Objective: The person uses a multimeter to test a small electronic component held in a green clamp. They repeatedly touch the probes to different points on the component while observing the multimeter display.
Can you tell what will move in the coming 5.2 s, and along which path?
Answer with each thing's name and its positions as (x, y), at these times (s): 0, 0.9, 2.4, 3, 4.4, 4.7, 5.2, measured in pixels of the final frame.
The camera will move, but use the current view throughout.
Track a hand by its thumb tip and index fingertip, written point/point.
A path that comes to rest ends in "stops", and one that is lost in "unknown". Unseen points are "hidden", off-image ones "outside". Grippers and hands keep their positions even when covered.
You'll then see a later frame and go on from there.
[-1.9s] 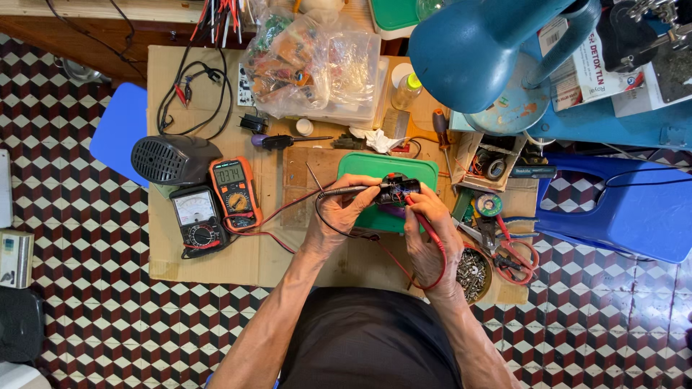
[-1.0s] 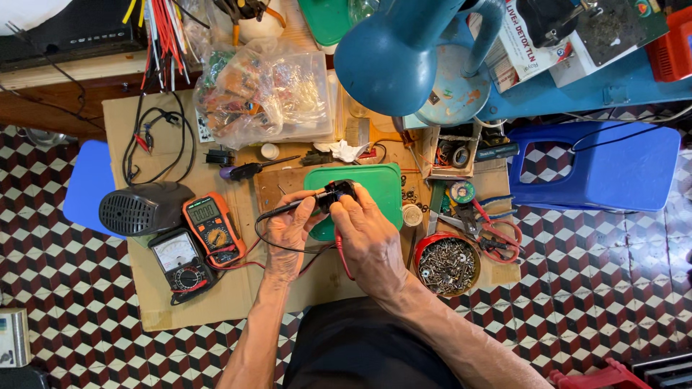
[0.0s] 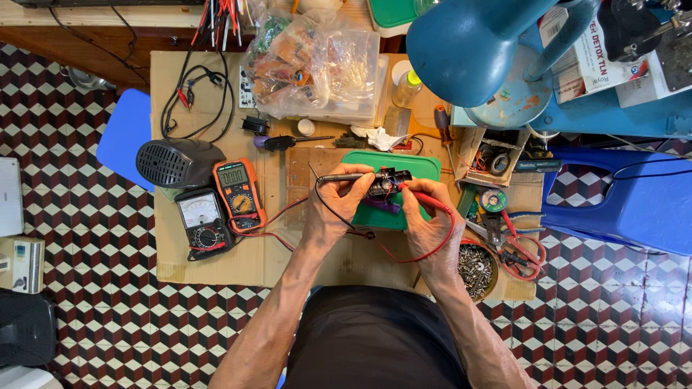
right hand: (405, 193)/(409, 186) (406, 193)/(410, 188) (405, 191)/(412, 187) (406, 193)/(411, 188) (416, 195)/(422, 187) (420, 196)/(427, 190) (409, 190)/(415, 184)

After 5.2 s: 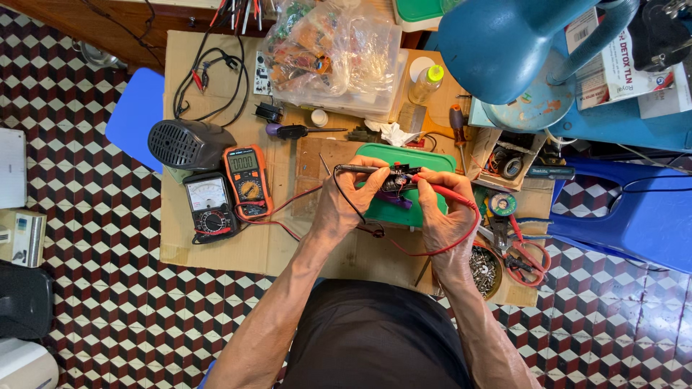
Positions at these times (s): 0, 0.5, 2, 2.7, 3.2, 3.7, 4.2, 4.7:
black multimeter probe: (361, 169) (355, 168) (371, 182) (321, 231) (312, 226) (312, 225) (314, 229) (319, 227)
red multimeter probe: (442, 190) (440, 190) (445, 197) (353, 262) (337, 256) stops
orange multimeter's rotary dial: (251, 189) (251, 189) (251, 189) (251, 189) (261, 181) (263, 183) (266, 182) (272, 179)
left hand: (384, 171)/(385, 171) (381, 169)/(382, 169) (389, 182)/(384, 168) (298, 241)/(275, 212) (267, 186)/(258, 187) (269, 185)/(270, 192) (270, 184)/(275, 191) (280, 186)/(292, 183)
right hand: (422, 183)/(429, 177) (420, 184)/(426, 177) (428, 187)/(434, 181) (327, 249)/(318, 233) (317, 242)/(309, 226) (317, 239)/(309, 225) (319, 245)/(311, 228) (323, 239)/(318, 224)

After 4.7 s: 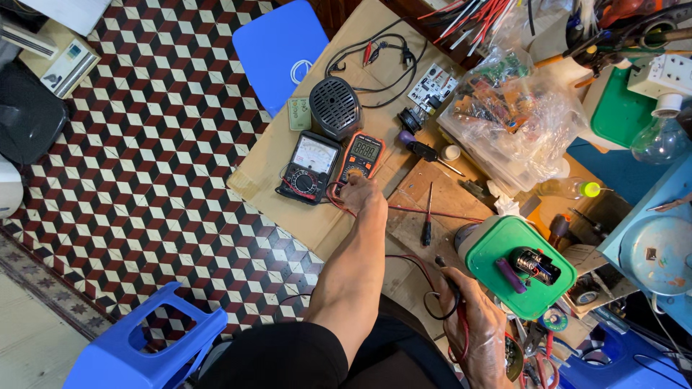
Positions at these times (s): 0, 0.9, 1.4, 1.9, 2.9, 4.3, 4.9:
black multimeter probe: (447, 274) (466, 305) (497, 244) (530, 257) (527, 255) (531, 254) (535, 254)
red multimeter probe: (461, 311) (491, 332) (644, 365) (626, 329) (589, 311) (593, 312) (596, 313)
orange multimeter's rotary dial: (356, 174) (462, 248) stops
left hand: (351, 181)/(363, 185) (472, 296)/(493, 279) (520, 249)/(520, 244) (559, 274)/(553, 261) (556, 268)/(546, 261) (556, 267)/(550, 263) (560, 269)/(552, 263)
right hand: (443, 287)/(448, 272) (475, 333)/(480, 308) (627, 356)/(635, 341) (606, 308)/(614, 306) (573, 294)/(579, 292) stops

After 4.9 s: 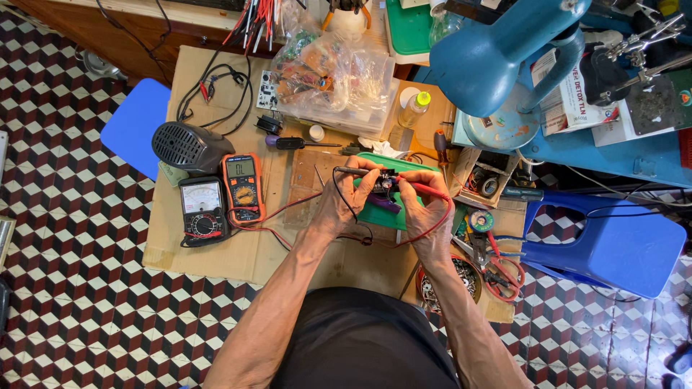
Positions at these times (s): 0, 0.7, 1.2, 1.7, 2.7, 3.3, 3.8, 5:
black multimeter probe: (356, 171) (355, 170) (356, 169) (355, 168) (355, 167) (352, 167) (364, 168) (366, 158)

